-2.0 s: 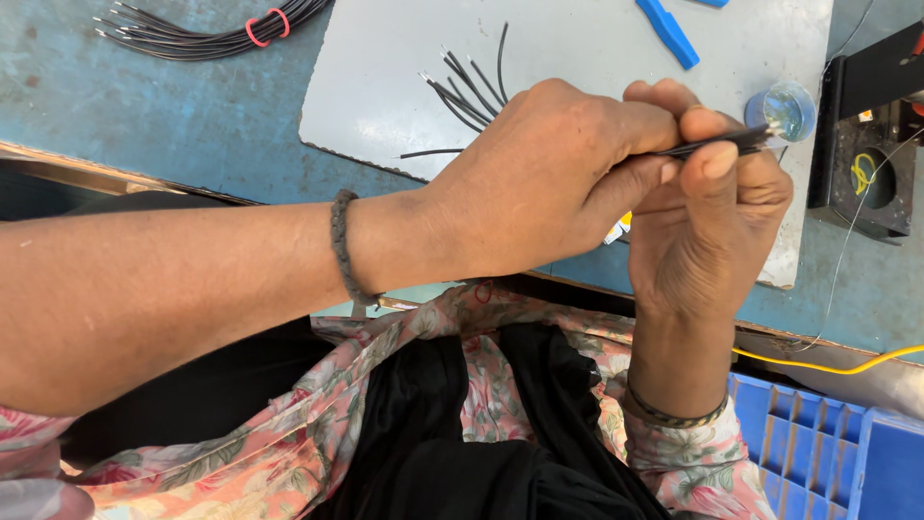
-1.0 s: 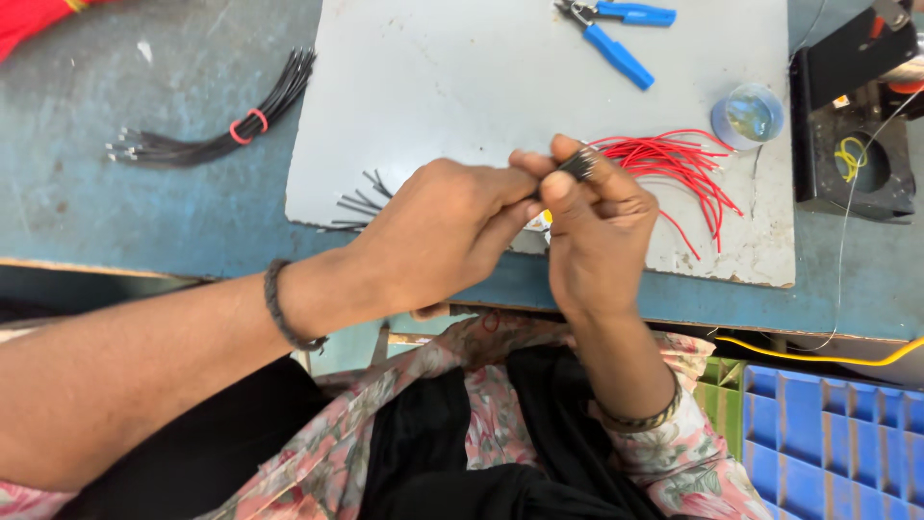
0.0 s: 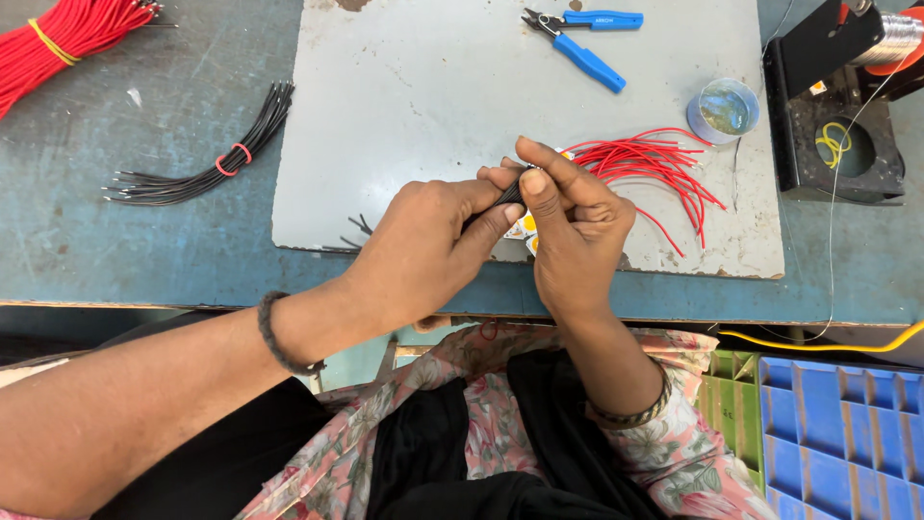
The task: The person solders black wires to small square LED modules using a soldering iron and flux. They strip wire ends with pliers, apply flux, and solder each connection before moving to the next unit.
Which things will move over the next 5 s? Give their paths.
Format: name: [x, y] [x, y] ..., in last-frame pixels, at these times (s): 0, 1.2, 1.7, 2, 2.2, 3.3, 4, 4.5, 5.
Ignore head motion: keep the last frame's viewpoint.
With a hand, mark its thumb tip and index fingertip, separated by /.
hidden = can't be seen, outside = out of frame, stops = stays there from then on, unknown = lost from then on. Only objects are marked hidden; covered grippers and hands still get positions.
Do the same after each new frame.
loose bunch of black wires: [498, 202] [517, 234] hidden hidden hidden [509, 274] [516, 267] [504, 267] [500, 267]
small blue flux cup: [723, 110] [720, 175] hidden hidden hidden [556, 263] [546, 268] [573, 236] [556, 252]
left hand: [512, 213]/[490, 236] [523, 252]/[501, 265] unknown
right hand: [528, 175]/[525, 146] [671, 211]/[822, 113] unknown

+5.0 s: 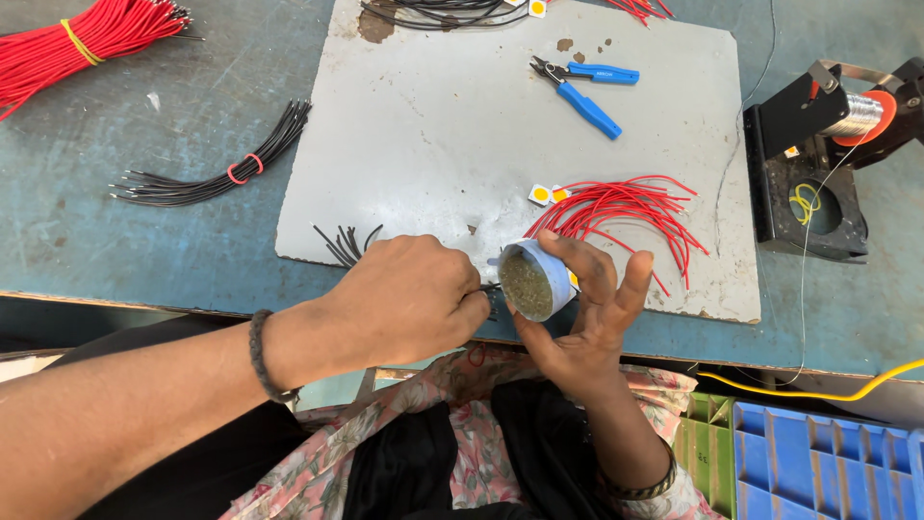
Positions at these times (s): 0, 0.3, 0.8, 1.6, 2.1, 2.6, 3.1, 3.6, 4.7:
loose bunch of black wires: [481, 290] [483, 293] [473, 287] [467, 286] [468, 283] [455, 283] [377, 233] [383, 242] [432, 263]
small blue flux cup: [534, 280] [530, 283] [547, 266] [537, 269] [536, 270] [541, 268] [530, 275] stops
left hand: [477, 302]/[446, 315] [477, 305]/[447, 317] [468, 289]/[440, 318] [457, 292]/[457, 289] [461, 290]/[457, 288] [464, 295]/[466, 276] [447, 322]/[450, 306] [450, 327]/[459, 312] [451, 281]/[433, 292]
right hand: [515, 303]/[645, 252] [514, 302]/[640, 253] [524, 291]/[657, 229] [515, 296]/[639, 226] [514, 297]/[636, 227] [514, 301]/[646, 222] [504, 313]/[630, 216] stops

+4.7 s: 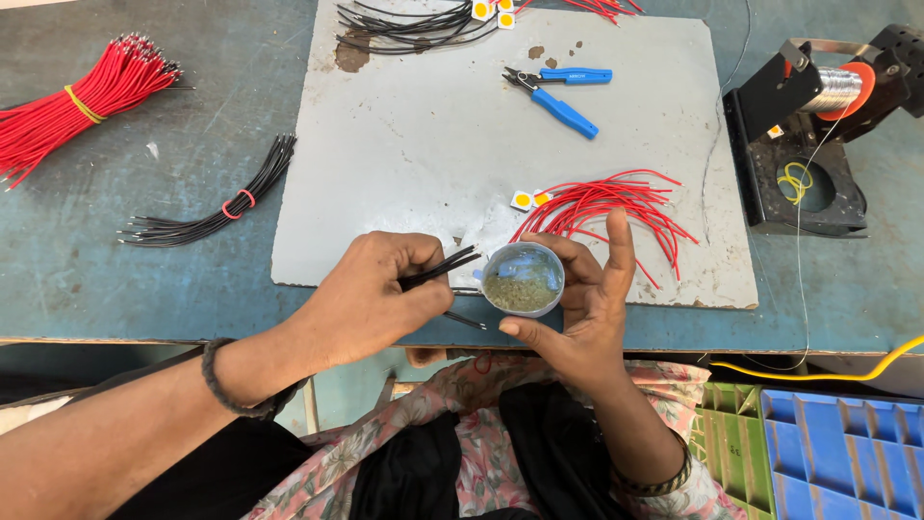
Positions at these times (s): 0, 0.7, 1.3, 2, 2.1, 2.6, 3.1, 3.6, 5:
loose bunch of black wires: [422, 276] [425, 254] [410, 268] [408, 271] [405, 270] [410, 277] [410, 280] [420, 278] [410, 268]
small blue flux cup: [523, 279] [508, 302] [523, 275] [515, 281] [512, 281] [509, 286] [506, 301] [501, 305] [513, 291]
left hand: [441, 292]/[425, 304] [433, 268]/[419, 290] [448, 276]/[432, 288] [445, 289]/[438, 306] [438, 289]/[429, 308] [427, 300]/[418, 317] [429, 306]/[415, 315] [445, 308]/[425, 318] [437, 295]/[430, 298]
right hand: [502, 324]/[619, 213] [496, 338]/[596, 246] [504, 317]/[613, 213] [496, 321]/[591, 220] [495, 322]/[588, 221] [492, 327]/[582, 227] [488, 336]/[592, 258] [484, 333]/[612, 284] [493, 330]/[628, 244]

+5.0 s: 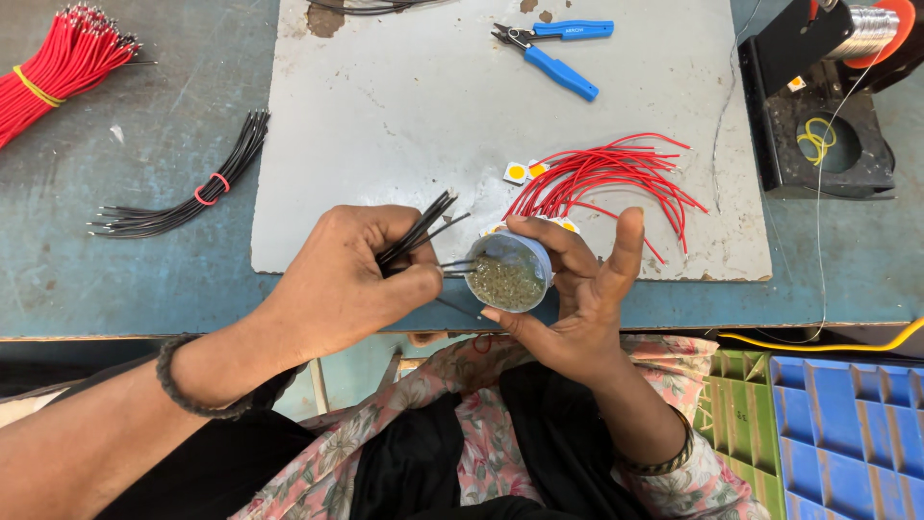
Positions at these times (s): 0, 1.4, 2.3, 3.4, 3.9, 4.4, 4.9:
loose bunch of black wires: [399, 250] [391, 237] [448, 182] [427, 242] [423, 195] [447, 243] [440, 264]
small blue flux cup: [508, 272] [503, 273] [706, 77] [665, 98] stops
yellow and blue soldering iron: hidden hidden hidden outside outside [676, 234] [534, 177]
left hand: [428, 277]/[421, 281] [448, 255]/[426, 261] [449, 197]/[432, 181] [448, 258]/[429, 255] [451, 215]/[448, 202] [464, 259]/[453, 249] [455, 278]/[446, 260]
right hand: [491, 311]/[632, 216] [488, 313]/[624, 220] [710, 111]/outside outside outside [663, 290]/[685, 250] [513, 243]/[508, 194]

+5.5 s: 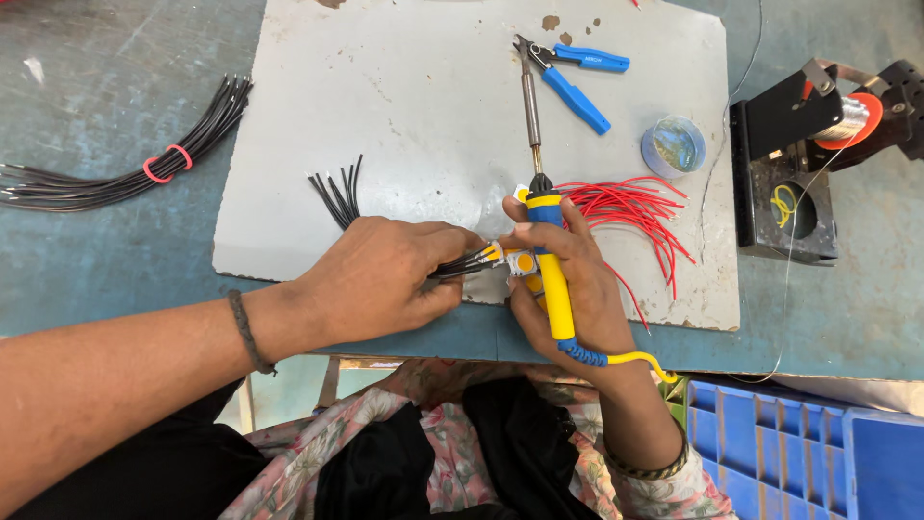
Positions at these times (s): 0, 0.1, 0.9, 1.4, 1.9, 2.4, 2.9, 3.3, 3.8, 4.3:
loose bunch of black wires: [440, 270] [443, 272] [414, 257] [439, 285] [453, 277] [465, 278] [475, 274] [479, 274] [478, 273] [468, 266]
yellow and blue soldering iron: [544, 214] [546, 216] [558, 218] [562, 238] [640, 252] [772, 328] [665, 313] [660, 313] [669, 310] [728, 300]
left hand: [451, 286]/[473, 247] [449, 290]/[471, 252] [431, 278]/[429, 249] [451, 302]/[466, 265] [458, 294]/[467, 262] [463, 291]/[465, 268] [467, 288]/[470, 265] [468, 289]/[469, 267] [467, 287]/[465, 271] [463, 282]/[462, 261]
right hand: [517, 279]/[524, 231] [511, 280]/[522, 233] [499, 275]/[528, 228] [521, 283]/[540, 248] [596, 290]/[635, 256] [807, 348]/[784, 317] [673, 316]/[674, 294] [662, 314]/[664, 292] [671, 314]/[675, 291] [751, 313]/[747, 287]

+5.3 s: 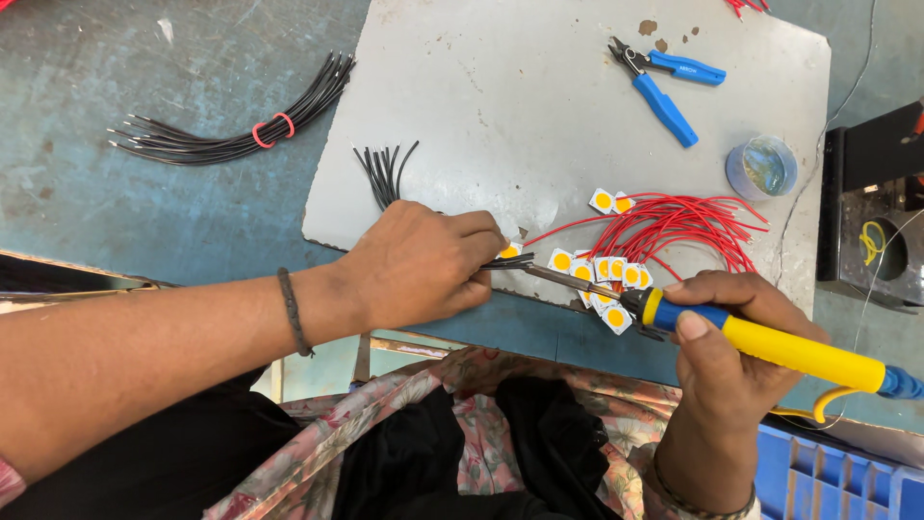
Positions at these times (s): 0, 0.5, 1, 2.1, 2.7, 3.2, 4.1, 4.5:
loose bunch of black wires: [491, 263] [496, 265] [499, 263] [446, 272] [428, 260] [428, 262] [478, 260] [485, 259]
yellow and blue soldering iron: [687, 318] [691, 320] [679, 320] outside outside outside [687, 328] [682, 320]
square LED module with red wire: [510, 250] [512, 251] [510, 252] [491, 257] [482, 257] [486, 258] [508, 247] [510, 248]
left hand: [479, 278]/[482, 255] [481, 277]/[476, 262] [480, 277]/[471, 263] [452, 286]/[460, 259] [441, 275]/[439, 258] [443, 279]/[449, 259] [476, 269]/[473, 256] [481, 269]/[477, 258]
right hand: [693, 321]/[690, 299] [697, 326]/[696, 300] [676, 321]/[677, 299] outside outside outside [701, 326]/[692, 312] [692, 314]/[684, 303]

